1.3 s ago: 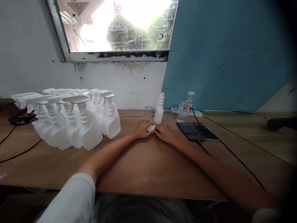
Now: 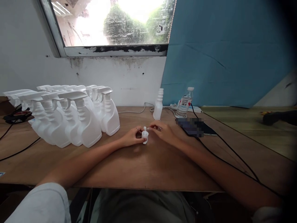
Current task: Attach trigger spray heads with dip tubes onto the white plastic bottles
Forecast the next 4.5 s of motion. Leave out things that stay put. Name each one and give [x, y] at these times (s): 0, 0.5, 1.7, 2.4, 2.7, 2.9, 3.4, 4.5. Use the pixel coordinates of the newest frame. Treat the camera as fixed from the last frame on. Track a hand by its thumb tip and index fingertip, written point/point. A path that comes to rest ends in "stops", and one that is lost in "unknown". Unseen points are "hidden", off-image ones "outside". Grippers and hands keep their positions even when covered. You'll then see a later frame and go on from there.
thin translucent dip tube: [161, 123] [161, 123] [161, 123] [161, 123] [161, 123] [161, 123] [170, 139] [163, 114]
right hand: [150, 129]/[149, 129] [148, 135]/[144, 135] [148, 136]/[145, 137] [148, 137]/[140, 132] [150, 137]/[142, 135] [157, 125]/[152, 125] [167, 140]/[172, 140] [151, 128]/[152, 128]

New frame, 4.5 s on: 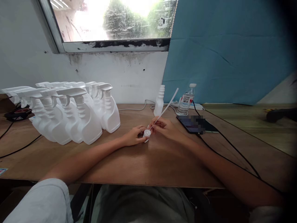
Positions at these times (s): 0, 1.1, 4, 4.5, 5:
white plastic bottle: [159, 103] [159, 103] [144, 117] [145, 118] [148, 119]
white trigger spray head: [147, 134] [147, 134] hidden hidden [236, 54]
thin translucent dip tube: [164, 110] [155, 111] hidden hidden [188, 90]
left hand: [148, 138]/[149, 135] [148, 138]/[148, 135] [138, 126]/[139, 118] [139, 126]/[139, 118] [141, 128]/[142, 118]

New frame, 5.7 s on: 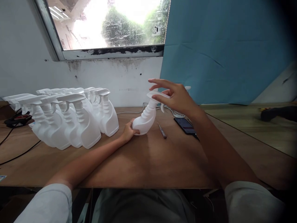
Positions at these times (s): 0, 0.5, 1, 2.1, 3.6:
white trigger spray head: [157, 97] [156, 96] [149, 94] [144, 93] [145, 94]
left hand: [139, 131]/[140, 121] [140, 132]/[140, 120] [141, 132]/[140, 120] [143, 92]/[145, 87] [144, 93]/[146, 91]
right hand: [153, 96]/[149, 84] [158, 100]/[150, 89] [146, 103]/[144, 100] [148, 98]/[143, 100] [147, 99]/[145, 100]

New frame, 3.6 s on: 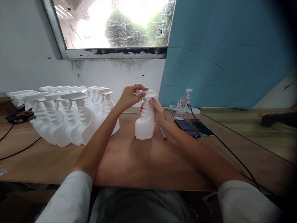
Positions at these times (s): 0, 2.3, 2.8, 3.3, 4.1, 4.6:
white plastic bottle: [145, 123] [116, 130] [105, 130] stops
white trigger spray head: [148, 95] [112, 99] [97, 99] stops
right hand: [150, 99]/[147, 100] [108, 109]/[114, 108] [95, 119]/[107, 104] [147, 137]/[146, 136] [148, 137]/[148, 138] unknown

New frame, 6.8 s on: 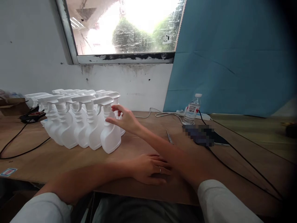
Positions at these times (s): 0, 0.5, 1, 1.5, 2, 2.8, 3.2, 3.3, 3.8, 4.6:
white plastic bottle: [110, 133] [155, 106] [148, 117] [153, 122] [154, 122] [143, 122] [153, 124] [154, 122] [146, 104] [146, 104]
white trigger spray head: [104, 103] [175, 64] [154, 82] [157, 80] [168, 80] [167, 79] outside outside outside outside
thin translucent dip tube: hidden hidden hidden hidden hidden hidden [195, 86] [215, 83] [227, 86] [246, 90]
left hand: [166, 185]/[176, 176] [156, 147]/[152, 135] [146, 132]/[143, 129] [146, 135]/[148, 141] [141, 129]/[148, 138] [147, 140]/[142, 145] [139, 128]/[146, 133] [141, 127]/[147, 131] [150, 116]/[144, 114] [147, 115]/[144, 110]
right hand: [108, 120]/[111, 111] [162, 76]/[164, 79] [149, 90]/[157, 91] [156, 88]/[155, 92] [157, 89]/[159, 89] [160, 95]/[160, 92] [256, 46]/[258, 46] [273, 43]/[281, 42] unknown

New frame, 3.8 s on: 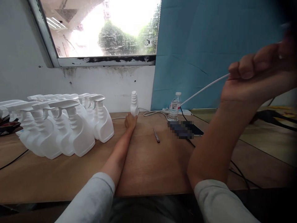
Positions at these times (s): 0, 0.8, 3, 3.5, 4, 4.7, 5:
white plastic bottle: [134, 105] [135, 105] [125, 111] [127, 111] [130, 107] [135, 103] [135, 103]
white trigger spray head: [266, 42] [287, 48] [277, 52] [279, 54] [276, 56] [272, 54] [219, 64]
thin translucent dip tube: [194, 85] [208, 87] [205, 88] [206, 88] [204, 89] [205, 89] [207, 92]
left hand: [137, 116]/[133, 115] [136, 115]/[133, 110] [130, 110]/[127, 110] [128, 108]/[128, 107] unknown

